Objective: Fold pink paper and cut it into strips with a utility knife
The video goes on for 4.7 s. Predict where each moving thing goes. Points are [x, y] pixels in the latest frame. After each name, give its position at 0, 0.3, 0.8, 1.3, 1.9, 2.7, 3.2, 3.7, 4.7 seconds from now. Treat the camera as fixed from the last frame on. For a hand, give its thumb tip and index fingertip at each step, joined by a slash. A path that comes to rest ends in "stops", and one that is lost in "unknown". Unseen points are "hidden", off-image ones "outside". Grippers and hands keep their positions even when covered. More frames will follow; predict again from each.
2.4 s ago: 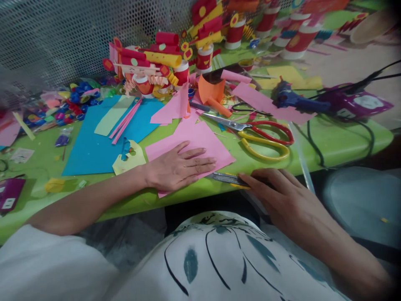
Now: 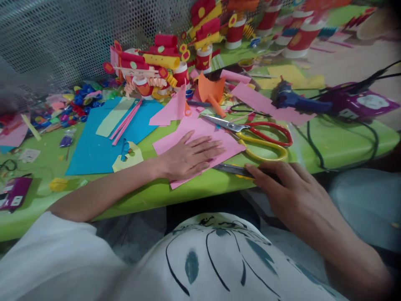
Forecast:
yellow and black utility knife: [241, 172] [241, 172] [241, 171] [239, 169] [235, 169] [236, 170] [235, 173] [232, 179] [211, 185]
left hand: [208, 167]/[223, 153] [202, 172]/[211, 163] [182, 180]/[201, 172] [183, 181]/[201, 171] [183, 181]/[203, 171] [182, 181]/[202, 172] [181, 180]/[203, 172] [182, 180]/[202, 173] [184, 182]/[203, 172]
right hand: [266, 183]/[247, 167] [267, 183]/[247, 166] [262, 179]/[246, 165] [262, 177]/[243, 165] [258, 175]/[236, 163] [258, 171]/[237, 164] [259, 178]/[236, 166] [250, 185]/[231, 173] [230, 191]/[214, 180]

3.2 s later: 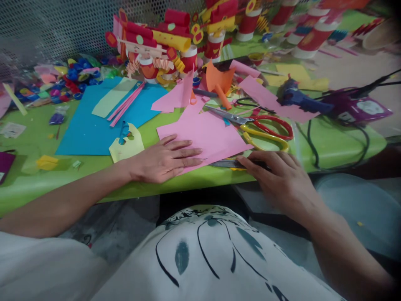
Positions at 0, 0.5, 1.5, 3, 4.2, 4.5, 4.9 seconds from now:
large pink paper sheet: [202, 139] [201, 139] [201, 140] [198, 131] stops
yellow and black utility knife: [235, 165] [232, 170] [211, 174] [213, 166] [210, 170] [215, 166] [210, 167]
left hand: [181, 168]/[204, 161] [182, 168]/[203, 162] [184, 169]/[204, 161] [181, 159]/[198, 154] [176, 162]/[198, 154] [179, 159]/[198, 153] [181, 160]/[199, 154]
right hand: [258, 171]/[237, 157] [249, 176]/[232, 163] [228, 181]/[214, 169] [235, 174]/[217, 160] [235, 177]/[213, 165] [240, 175]/[219, 163] [233, 175]/[215, 162]

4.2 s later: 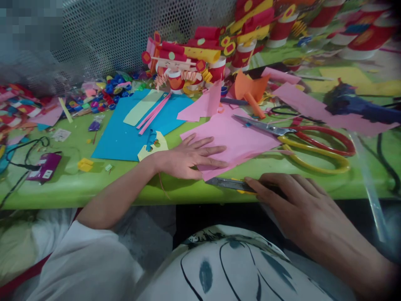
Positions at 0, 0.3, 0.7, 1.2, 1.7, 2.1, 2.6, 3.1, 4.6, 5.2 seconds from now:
large pink paper sheet: [227, 142] [227, 142] [227, 141] [226, 141] [225, 141] [227, 142] [228, 140] [228, 138] [228, 153] [226, 88]
yellow and black utility knife: [241, 186] [248, 182] [242, 182] [251, 179] [237, 183] [244, 191] [269, 188] [269, 178] [278, 132] [298, 142]
folded pink paper strip: hidden hidden hidden [247, 160] [247, 160] [247, 160] [240, 166] [244, 164] [174, 116] [174, 116]
left hand: [202, 173]/[226, 167] [205, 170]/[226, 166] [208, 172]/[226, 166] [209, 170]/[228, 165] [207, 174]/[227, 165] [204, 178]/[228, 164] [218, 184]/[218, 167] [221, 175]/[214, 169] [201, 181]/[201, 182] [170, 97]/[169, 103]
right hand: [273, 197]/[246, 181] [281, 196]/[254, 179] [272, 195]/[248, 177] [279, 195]/[255, 175] [259, 194]/[241, 178] [266, 202]/[252, 186] [297, 207]/[292, 183] [297, 195]/[301, 175] [301, 147]/[308, 133] [317, 158]/[320, 141]

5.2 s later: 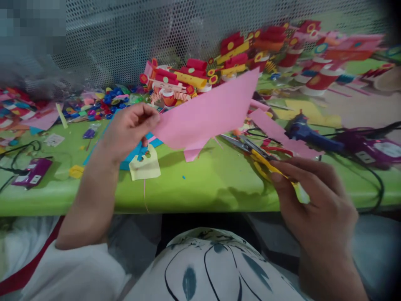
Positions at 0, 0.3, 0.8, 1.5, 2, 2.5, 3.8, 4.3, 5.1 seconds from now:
large pink paper sheet: [207, 113] [192, 128] [222, 186] [198, 160] [201, 165] stops
left hand: [160, 118]/[159, 122] [161, 121]/[161, 123] [187, 212]/[198, 209] [174, 189]/[179, 188] [171, 189]/[178, 189] [170, 189]/[173, 189] [168, 185]/[164, 189] [166, 186]/[163, 178] [182, 197]/[188, 187]
right hand: [272, 175]/[272, 162] [280, 178]/[280, 166] [257, 192]/[253, 183] [238, 187]/[233, 181] [240, 185]/[232, 178] [236, 183]/[230, 177] [230, 176]/[233, 176] unknown

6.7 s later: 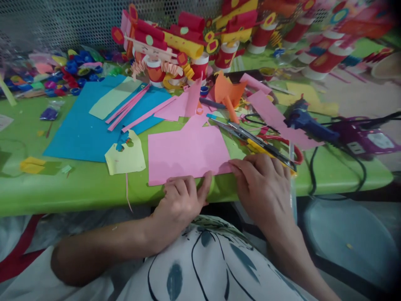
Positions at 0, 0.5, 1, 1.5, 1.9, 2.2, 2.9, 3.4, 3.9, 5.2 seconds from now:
large pink paper sheet: [188, 155] [189, 155] [190, 155] [190, 155] [191, 155] [191, 155] [195, 155] [192, 155] [196, 162] [195, 159]
left hand: [204, 197]/[212, 172] [203, 196]/[215, 171] [193, 192]/[210, 168] [193, 191]/[223, 173] [196, 190]/[219, 174] [192, 189]/[219, 173] [180, 200]/[170, 177] [168, 200]/[155, 180] [152, 186]/[155, 187] [154, 175]/[150, 182]
right hand: [234, 168]/[231, 162] [236, 166]/[232, 169] [236, 168]/[236, 171] [248, 172]/[247, 157] [229, 185]/[220, 173] [226, 186]/[221, 174] [225, 189]/[222, 174] [223, 188]/[222, 173] [233, 188]/[226, 184] [230, 180]/[231, 177]

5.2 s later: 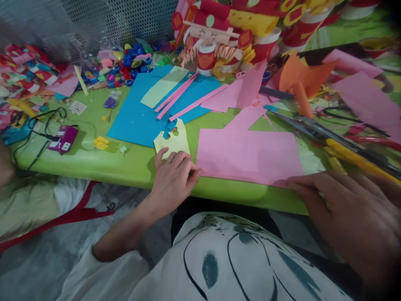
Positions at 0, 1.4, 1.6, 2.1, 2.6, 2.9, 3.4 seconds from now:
left hand: [198, 167]/[193, 173] [232, 198]/[219, 173] [238, 204]/[225, 173] [250, 201]/[249, 168] stops
right hand: [294, 187]/[292, 184] [292, 182]/[291, 183] [295, 181]/[287, 182] [302, 182]/[286, 184] [302, 180]/[292, 183] [298, 182]/[295, 184] [303, 184]/[300, 188]

